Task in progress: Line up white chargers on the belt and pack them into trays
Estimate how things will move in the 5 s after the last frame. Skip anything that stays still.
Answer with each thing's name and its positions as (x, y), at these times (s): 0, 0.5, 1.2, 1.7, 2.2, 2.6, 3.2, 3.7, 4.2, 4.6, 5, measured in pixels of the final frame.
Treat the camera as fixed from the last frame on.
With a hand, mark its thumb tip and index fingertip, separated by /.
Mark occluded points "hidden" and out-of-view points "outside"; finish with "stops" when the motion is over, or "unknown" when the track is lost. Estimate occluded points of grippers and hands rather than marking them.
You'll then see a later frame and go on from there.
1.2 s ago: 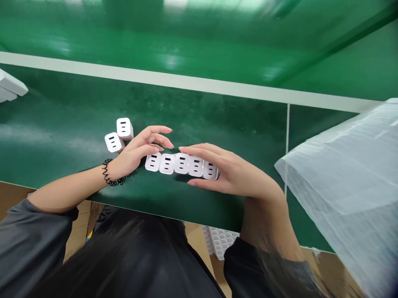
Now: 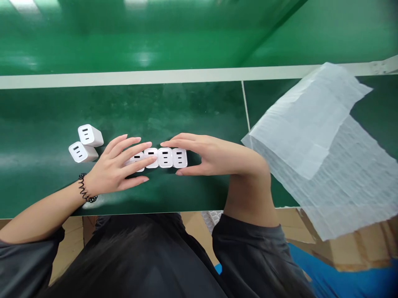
white charger: (90, 136) (90, 136) (90, 136) (90, 136) (90, 136) (73, 134) hidden hidden hidden hidden hidden
white charger: (82, 152) (82, 152) (82, 152) (82, 152) (82, 152) (64, 152) (13, 144) outside outside hidden hidden
white charger: (180, 158) (180, 158) (180, 157) (168, 124) (128, 123) (100, 131) hidden hidden hidden hidden hidden
white charger: hidden hidden hidden hidden hidden hidden hidden hidden hidden outside (78, 140)
white charger: hidden hidden hidden hidden hidden hidden hidden hidden hidden outside (89, 133)
left hand: (145, 177)/(157, 159) (145, 178)/(157, 160) (146, 178)/(157, 161) (146, 175)/(153, 151) (135, 174)/(142, 142) (117, 144)/(122, 135) (51, 108)/(54, 109) (25, 121)/(23, 107) (56, 147)/(48, 130) outside (92, 144)/(85, 126)
right hand: (176, 173)/(160, 147) (179, 175)/(163, 147) (179, 171)/(170, 151) (167, 135)/(167, 112) (168, 121)/(147, 111) (171, 125)/(145, 130) (161, 134)/(145, 138) (162, 169)/(143, 139) (166, 167)/(148, 144) (169, 160)/(150, 144) (165, 167)/(149, 145)

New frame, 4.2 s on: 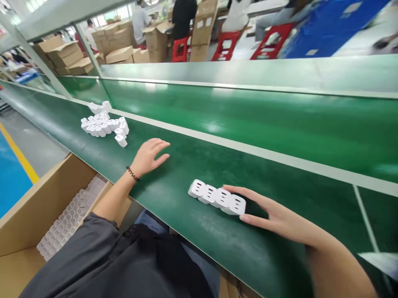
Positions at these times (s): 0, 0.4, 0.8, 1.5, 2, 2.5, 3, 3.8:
white charger: hidden (119, 134) (172, 158) (194, 167) (196, 169) (195, 169) (177, 170) (181, 177)
white charger: hidden (124, 132) (181, 157) (206, 170) (208, 172) (208, 172) (185, 174) (193, 177)
left hand: (167, 155)/(167, 145) (126, 136)/(116, 127) (179, 164)/(181, 152) (202, 177)/(209, 160) (203, 176)/(211, 163) (203, 176)/(211, 164) (183, 177)/(191, 173) (183, 189)/(195, 171)
right hand: (239, 215)/(223, 187) (243, 212)/(226, 188) (242, 212)/(225, 188) (246, 218)/(228, 187) (248, 220)/(230, 188) (248, 220)/(231, 188) (248, 216)/(229, 187) (246, 217)/(228, 187)

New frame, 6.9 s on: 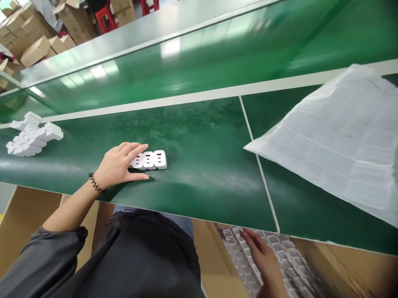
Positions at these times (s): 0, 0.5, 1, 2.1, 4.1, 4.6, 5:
white charger: hidden hidden (102, 166) (67, 207) hidden hidden hidden
white charger: (137, 161) (128, 156) (103, 161) (62, 195) hidden hidden hidden
white charger: (148, 160) (137, 159) (107, 153) (59, 183) hidden hidden hidden
left hand: (149, 177)/(147, 147) (139, 166)/(142, 149) (96, 161)/(110, 134) (81, 208)/(56, 184) unknown

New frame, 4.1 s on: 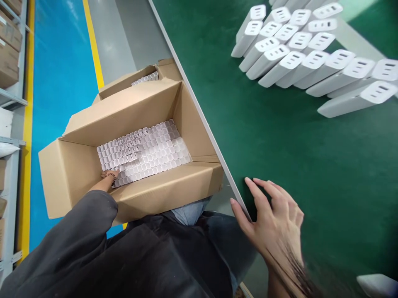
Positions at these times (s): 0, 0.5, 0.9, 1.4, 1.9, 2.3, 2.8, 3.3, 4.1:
white charger: outside outside outside outside outside outside (286, 242) hidden hidden
white charger: outside outside outside outside outside outside (271, 260) hidden hidden

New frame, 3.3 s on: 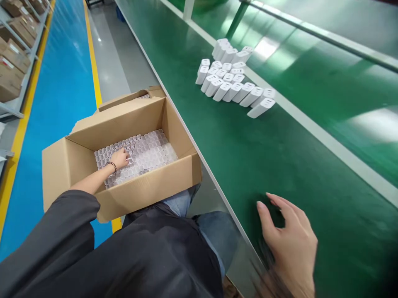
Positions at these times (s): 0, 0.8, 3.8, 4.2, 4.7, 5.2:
left hand: (131, 160)/(129, 157) (144, 147)/(141, 143) outside outside outside unknown
right hand: (257, 201)/(264, 191) (240, 191)/(246, 184) outside outside outside unknown

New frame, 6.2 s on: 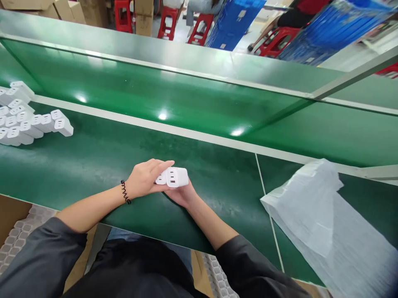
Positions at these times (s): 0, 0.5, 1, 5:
row of white chargers: (169, 177) (151, 163) (156, 167) hidden
left hand: (174, 187)/(173, 163) (156, 171)/(157, 155) (156, 173)/(159, 157) (194, 265)/(178, 256)
right hand: (174, 167)/(161, 169) (176, 164)/(174, 153) (162, 176)/(167, 159) unknown

